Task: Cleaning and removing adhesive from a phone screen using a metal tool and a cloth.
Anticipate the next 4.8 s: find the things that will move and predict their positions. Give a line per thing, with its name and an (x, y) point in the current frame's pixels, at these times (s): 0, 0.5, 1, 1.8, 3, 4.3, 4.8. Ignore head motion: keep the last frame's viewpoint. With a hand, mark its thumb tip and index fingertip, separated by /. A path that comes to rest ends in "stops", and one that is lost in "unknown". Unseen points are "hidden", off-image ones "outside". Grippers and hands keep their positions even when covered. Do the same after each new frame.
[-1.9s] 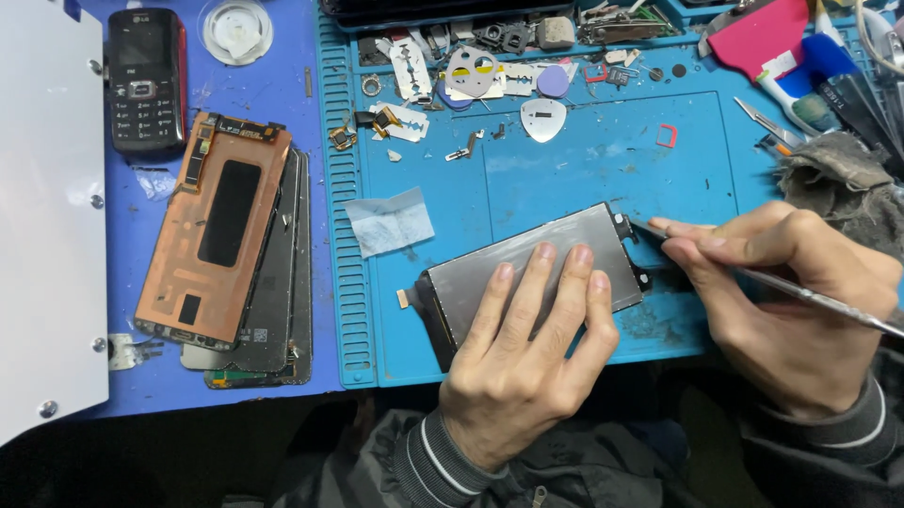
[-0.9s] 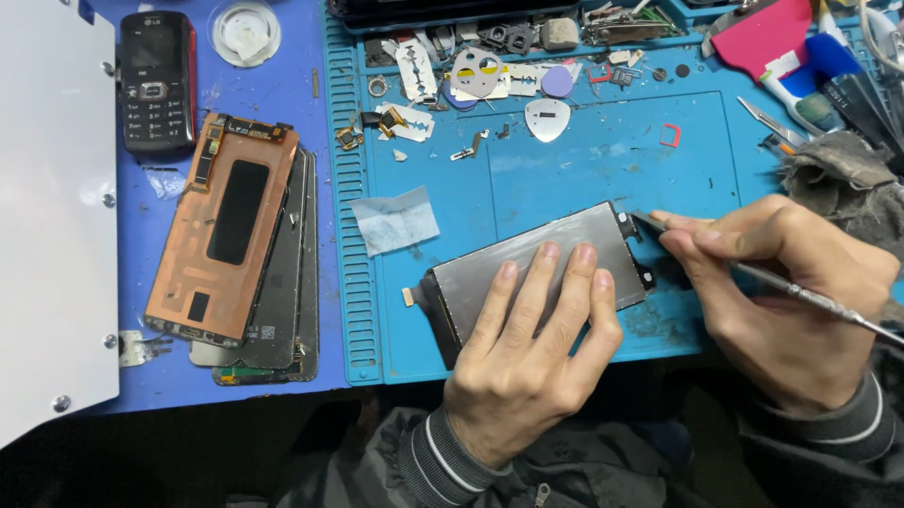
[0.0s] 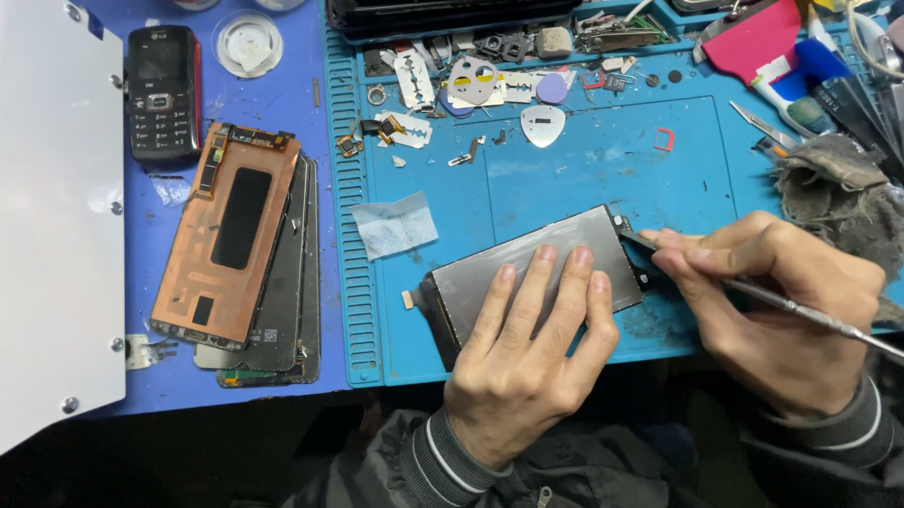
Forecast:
metal spatula tool: (770, 295) (770, 295) (778, 297) (764, 313) (785, 336) (746, 309) (744, 313)
left hand: (594, 295)/(601, 287) (596, 294)/(603, 284) (597, 297)/(605, 288) (611, 298)/(619, 298) (605, 308)/(620, 289) (593, 289)/(600, 284) (592, 293)/(599, 285)
right hand: (657, 248)/(703, 276) (660, 245)/(705, 277) (659, 252)/(707, 277) (668, 279)/(692, 290) (674, 285)/(682, 288) (648, 258)/(677, 274) (643, 264)/(667, 281)

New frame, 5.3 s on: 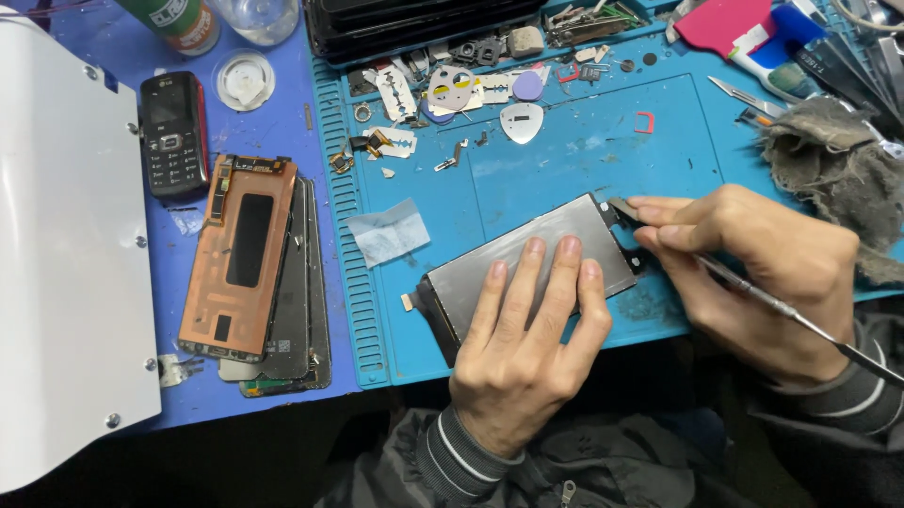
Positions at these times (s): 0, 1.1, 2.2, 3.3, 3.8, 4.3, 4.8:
right hand: (643, 238)/(666, 250) (644, 247)/(674, 260) (644, 237)/(682, 258) (651, 248)/(690, 272) (651, 244)/(688, 266) (656, 228)/(699, 263) (652, 237)/(699, 268)

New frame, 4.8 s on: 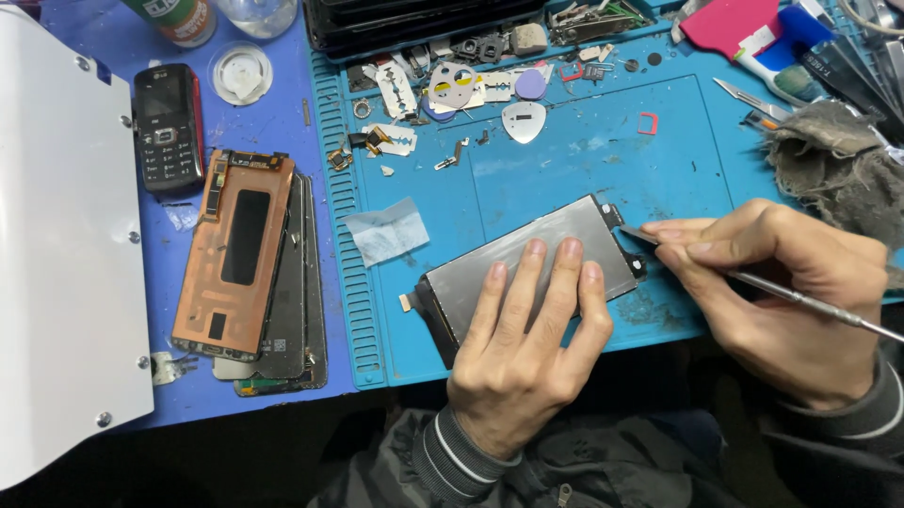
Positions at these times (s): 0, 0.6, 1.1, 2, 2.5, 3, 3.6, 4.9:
metal spatula tool: (767, 286) (775, 275) (765, 273) (759, 281) (750, 277) (752, 279) (754, 286) (765, 201)
silver-backed phone screen: (528, 274) (527, 275) (524, 274) (524, 277) (525, 280) (524, 280) (526, 280) (547, 296)
left hand: (586, 283)/(595, 275) (584, 283)/(593, 276) (583, 286)/(594, 275) (584, 286)/(594, 277) (586, 284)/(593, 282) (585, 286)/(594, 284) (586, 285)/(594, 286) (600, 343)/(616, 281)
right hand: (654, 237)/(700, 269) (658, 235)/(709, 270) (654, 238)/(702, 270) (645, 239)/(688, 265) (642, 231)/(682, 258) (647, 230)/(688, 266) (649, 227)/(685, 264) (696, 288)/(724, 272)

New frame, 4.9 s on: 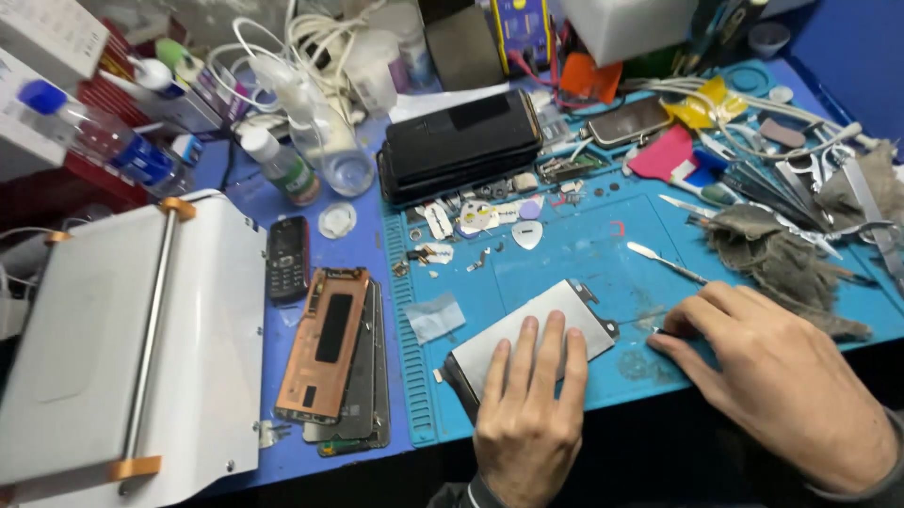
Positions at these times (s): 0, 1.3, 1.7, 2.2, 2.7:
small black adhesive scrap: (655, 330) (640, 330) (684, 320) (798, 342) hidden
left hand: (567, 375)/(577, 334) (559, 379)/(575, 336) (554, 378)/(574, 338) (550, 385)/(577, 344) (551, 389)/(581, 344)
right hand: (656, 349)/(675, 335) (659, 361)/(644, 335) (693, 338)/(683, 316) (811, 345)/(812, 327) (817, 468)/(817, 475)

